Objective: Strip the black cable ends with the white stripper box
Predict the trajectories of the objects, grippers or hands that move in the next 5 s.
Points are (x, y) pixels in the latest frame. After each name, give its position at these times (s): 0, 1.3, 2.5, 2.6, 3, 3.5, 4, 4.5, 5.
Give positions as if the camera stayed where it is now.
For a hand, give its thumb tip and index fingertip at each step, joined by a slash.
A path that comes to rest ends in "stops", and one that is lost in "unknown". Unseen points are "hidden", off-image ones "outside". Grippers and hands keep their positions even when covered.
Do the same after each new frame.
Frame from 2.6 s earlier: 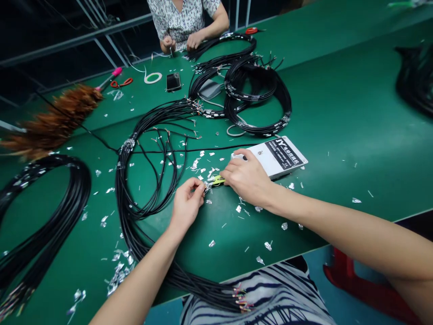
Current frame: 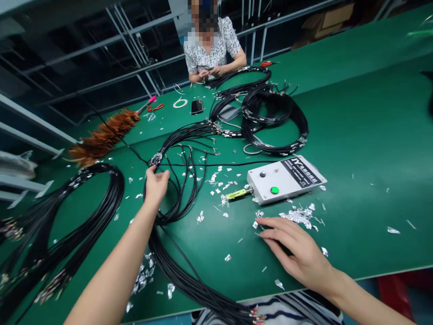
left hand: (171, 168)/(170, 164) (231, 230)/(232, 240) (244, 230)/(247, 238) (244, 231)/(248, 237) (247, 230)/(250, 240) (246, 226)/(246, 219) (244, 228)/(241, 223) (242, 222)/(234, 226) (247, 232)/(234, 233)
right hand: (270, 235)/(261, 236) (237, 318)/outside (263, 236)/(252, 223) (264, 229)/(255, 221) (251, 225)/(250, 228) (247, 223)/(245, 229) (245, 227)/(249, 235) (246, 229)/(246, 231) (240, 223)/(243, 231)

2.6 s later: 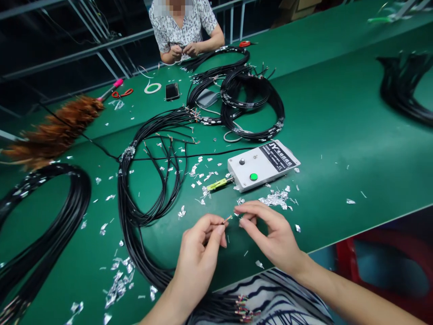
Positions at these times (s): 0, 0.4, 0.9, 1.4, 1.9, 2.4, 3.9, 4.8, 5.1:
black cable: (222, 224) (225, 224) (220, 222) (220, 223) (216, 223) (218, 226) (218, 223) (211, 222) (207, 219)
left hand: (224, 224)/(228, 230) (226, 223)/(230, 232) (225, 220)/(226, 211) (222, 222)/(220, 216) (220, 216)/(213, 221) (225, 226)/(214, 227) (223, 222)/(220, 211) (219, 215)/(211, 222) (214, 211)/(208, 219)
right hand: (243, 219)/(235, 212) (230, 218)/(229, 220) (225, 217)/(225, 222) (225, 220)/(229, 227) (226, 222)/(225, 224) (219, 217)/(223, 225) (221, 218)/(221, 227) (217, 216)/(218, 219) (213, 215)/(215, 212)

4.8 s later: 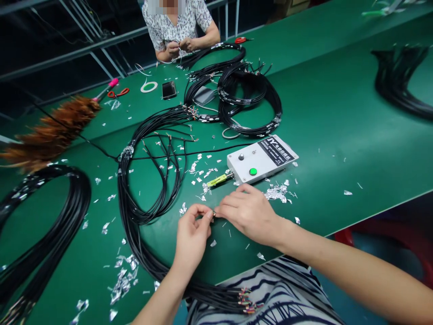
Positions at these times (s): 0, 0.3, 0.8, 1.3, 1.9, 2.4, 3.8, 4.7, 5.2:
black cable: (212, 216) (209, 213) (202, 197) (203, 189) (206, 187) (205, 189) (192, 221) hidden hidden
left hand: (220, 209)/(212, 216) (215, 206)/(209, 214) (209, 191)/(203, 199) (209, 182)/(203, 186) (212, 182)/(206, 186) (211, 181)/(206, 186) (174, 235)/(173, 247) (168, 279)/(175, 282) (220, 281)/(227, 279)
right hand: (218, 210)/(219, 214) (214, 209)/(216, 206) (223, 180)/(222, 181) (224, 174)/(226, 182) (226, 172)/(227, 181) (225, 177)/(222, 178) (215, 184)/(215, 183) (198, 258)/(196, 253) (262, 231)/(231, 254)

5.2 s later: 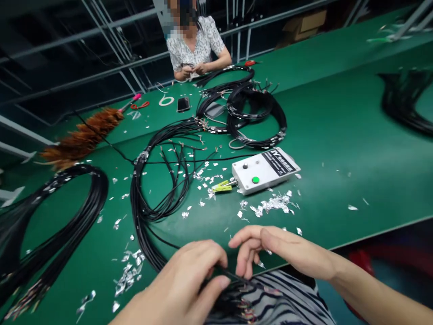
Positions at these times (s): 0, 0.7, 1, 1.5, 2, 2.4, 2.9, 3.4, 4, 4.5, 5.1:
black cable: (228, 273) (222, 237) (220, 222) (217, 223) (214, 221) (213, 226) (219, 218) (214, 212) (214, 214) (210, 210) (207, 191)
left hand: (218, 274)/(225, 273) (233, 236)/(231, 241) (223, 222)/(221, 231) (218, 219)/(223, 227) (217, 217)/(221, 225) (219, 219)/(222, 229) (223, 211)/(223, 216) (217, 208)/(216, 215) (215, 212)/(217, 218) (213, 205)/(211, 213) (212, 187)/(207, 193)
right hand: (257, 228)/(230, 250) (228, 229)/(227, 231) (234, 214)/(228, 212) (240, 215)/(232, 210) (238, 221)/(231, 212) (220, 213)/(221, 217) (219, 216)/(223, 223) (228, 207)/(226, 208) (225, 208)/(224, 210) (223, 198)/(223, 200) (230, 179)/(231, 188)

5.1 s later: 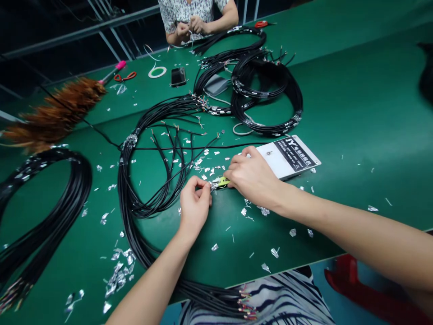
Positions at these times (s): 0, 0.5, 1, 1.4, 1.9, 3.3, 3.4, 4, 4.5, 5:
black cable: (208, 187) (211, 187) (210, 186) (211, 185) (206, 207) (210, 185) (210, 185) (205, 186) (204, 237) (177, 168)
left hand: (213, 183)/(208, 189) (217, 180)/(210, 187) (216, 180)/(209, 187) (216, 180)/(209, 186) (213, 198)/(208, 204) (215, 180)/(210, 185) (215, 180)/(210, 185) (211, 182)/(206, 187) (200, 208)/(207, 203) (177, 181)/(180, 177)
right hand: (235, 172)/(236, 183) (234, 173)/(236, 184) (231, 178)/(231, 177) (282, 190)/(274, 191) (247, 208)/(242, 202) (231, 177)/(231, 180) (231, 179)/(230, 176) (279, 182)/(271, 180) (203, 227)/(205, 231) (219, 207)/(216, 181)

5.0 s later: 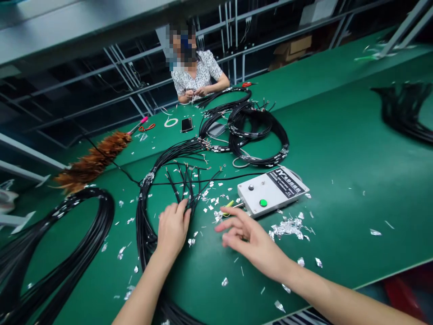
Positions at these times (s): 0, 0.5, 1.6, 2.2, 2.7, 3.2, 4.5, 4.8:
black cable: hidden hidden (246, 257) (230, 243) (231, 243) (228, 242) (227, 245) (229, 248)
left hand: (188, 212)/(191, 208) (179, 206)/(179, 208) (249, 255)/(251, 265) (236, 237)/(236, 247) (236, 239)/(235, 252) (234, 239)/(232, 254) (228, 240)/(230, 246) (227, 245)/(232, 255)
right hand: (223, 233)/(220, 211) (240, 244)/(236, 228) (257, 238)/(247, 250) (244, 240)/(242, 238) (236, 241)/(240, 252) (231, 240)/(232, 243) (228, 245)/(235, 253) (239, 241)/(238, 249)

